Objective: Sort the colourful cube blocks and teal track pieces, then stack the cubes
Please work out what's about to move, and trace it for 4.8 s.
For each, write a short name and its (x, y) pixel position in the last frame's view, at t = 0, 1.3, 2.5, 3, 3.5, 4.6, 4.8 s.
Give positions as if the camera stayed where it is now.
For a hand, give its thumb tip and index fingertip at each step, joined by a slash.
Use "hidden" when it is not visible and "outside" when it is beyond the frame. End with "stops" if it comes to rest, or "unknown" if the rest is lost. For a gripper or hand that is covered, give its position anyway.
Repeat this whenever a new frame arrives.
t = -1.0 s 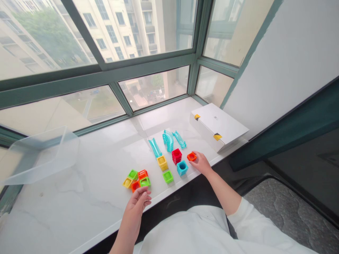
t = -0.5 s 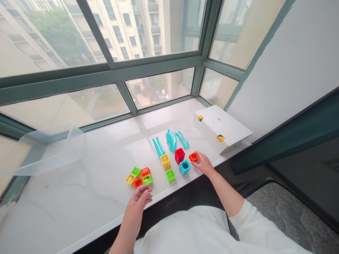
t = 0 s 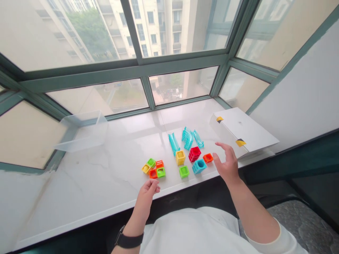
yellow cube block: (146, 169) (146, 171) (155, 183) (159, 179) (167, 182) stops
left hand: (157, 180)/(158, 184) (145, 177)/(149, 174) (151, 189)/(150, 186) (153, 182)/(157, 177) (163, 190)/(164, 185) (151, 190)/(151, 190) (151, 189)/(154, 189)
right hand: (215, 154)/(216, 145) (154, 180)/(151, 169) (157, 190)/(154, 176) (161, 188)/(162, 173) (164, 190)/(163, 177) (165, 191)/(166, 175) (166, 191)/(167, 176)

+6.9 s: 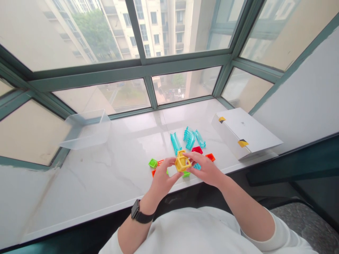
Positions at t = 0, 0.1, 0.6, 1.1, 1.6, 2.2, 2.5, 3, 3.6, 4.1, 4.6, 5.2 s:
yellow cube block: (183, 163) (184, 159) (187, 146) (183, 152) stops
left hand: (181, 172)/(177, 162) (183, 169)/(179, 158) (182, 160)/(179, 148) (181, 160)/(178, 149) (181, 160)/(180, 150) (181, 160)/(180, 152) (181, 160)/(180, 152) (147, 169)/(146, 165) (149, 181)/(148, 176) (154, 180)/(155, 170) (154, 179)/(156, 170) (151, 183)/(150, 177)
right hand: (187, 168)/(182, 155) (190, 164)/(184, 152) (193, 151)/(187, 142) (189, 153)/(183, 146) (187, 154)/(181, 147) (187, 154)/(181, 147) (186, 154)/(181, 147) (186, 154)/(181, 147) (188, 158)/(183, 146) (167, 188)/(160, 176) (166, 179)/(161, 169) (163, 181)/(160, 169)

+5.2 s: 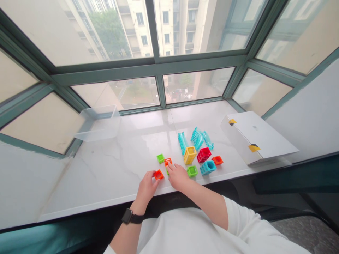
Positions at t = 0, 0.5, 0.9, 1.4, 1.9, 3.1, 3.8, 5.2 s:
orange cube block: (158, 175) (149, 169) (162, 168) (172, 169) (174, 168) (195, 169) (228, 156) (218, 157)
left hand: (157, 179)/(157, 173) (146, 172)/(147, 170) (156, 168)/(162, 167) (166, 168)/(172, 165) (170, 172)/(170, 164) (180, 175)/(180, 168) (181, 171)/(181, 169) (176, 170)/(176, 169)
right hand: (169, 178)/(166, 166) (169, 182)/(166, 167) (170, 178)/(167, 161) (178, 174)/(175, 162) (178, 175)/(179, 164) (194, 176)/(195, 158) (225, 162)/(229, 151) (214, 162)/(221, 152)

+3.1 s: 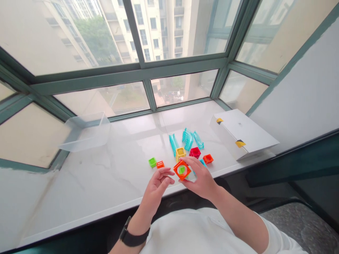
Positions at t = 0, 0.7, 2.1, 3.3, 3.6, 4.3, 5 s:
orange cube block: (182, 170) (216, 154) (209, 156) stops
green cube block: (163, 172) (163, 172) (163, 172) (163, 172) (163, 172) (160, 182) (163, 170)
orange cube block: (160, 164) (160, 164) (160, 164) (160, 164) (160, 164) (156, 173) (154, 176)
green cube block: (153, 162) (153, 162) (153, 162) (153, 162) (153, 162) (147, 170) (145, 171)
left hand: (168, 177)/(169, 170) (170, 173)/(171, 171) (165, 173)/(167, 172) (158, 174)/(156, 168) (161, 178)/(162, 168) (157, 186)/(157, 176) (155, 183)/(155, 180)
right hand: (182, 177)/(181, 159) (214, 160)/(217, 148) (206, 161)/(211, 150) (207, 163)/(213, 150) (222, 161)/(229, 149) (162, 187)/(159, 180) (168, 176)/(170, 175)

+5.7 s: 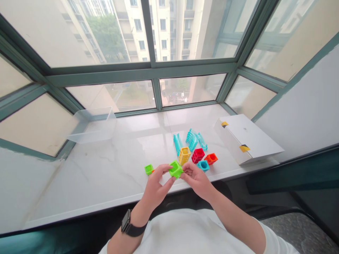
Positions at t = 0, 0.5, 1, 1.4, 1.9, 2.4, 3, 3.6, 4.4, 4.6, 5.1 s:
green cube block: (176, 170) (175, 171) (176, 175) (185, 171) (199, 166) (190, 168) (189, 167) (189, 167) (188, 170) stops
left hand: (174, 177)/(172, 169) (169, 172)/(171, 172) (169, 168)/(174, 174) (174, 170)/(178, 173) (185, 179)/(183, 168) (186, 177)/(185, 167) (186, 177)/(185, 168) (186, 177)/(185, 168) (156, 177)/(155, 166) (153, 180)/(154, 168) (158, 183)/(160, 172)
right hand: (181, 175)/(182, 172) (182, 180)/(180, 166) (183, 180)/(179, 165) (187, 176)/(186, 164) (202, 172)/(200, 161) (195, 173)/(191, 165) (192, 171)/(188, 164) (192, 171)/(188, 165) (194, 169)/(190, 165) (183, 175)/(178, 174) (162, 181)/(157, 171)

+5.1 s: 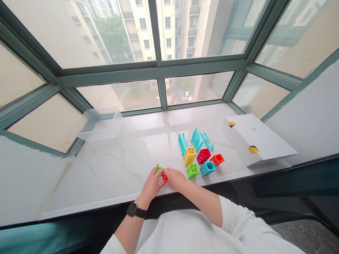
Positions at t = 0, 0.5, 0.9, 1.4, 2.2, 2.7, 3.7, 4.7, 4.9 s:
orange cube block: (165, 177) (172, 174) (185, 168) (176, 170) (184, 177) (187, 168) (234, 160) (220, 156) (220, 156)
left hand: (163, 181)/(165, 171) (168, 179)/(169, 170) (172, 171)/(172, 166) (171, 173)/(168, 168) (182, 185)/(180, 175) (185, 173)/(180, 161) (206, 170)/(205, 165) (172, 165)/(170, 164) (171, 166)/(170, 165)
right hand: (168, 180)/(162, 170) (177, 179)/(171, 170) (188, 175)/(188, 163) (181, 181)/(180, 166) (185, 174)/(181, 166) (188, 177)/(189, 159) (228, 165)/(234, 153) (217, 161)/(220, 151) (216, 161)/(220, 151)

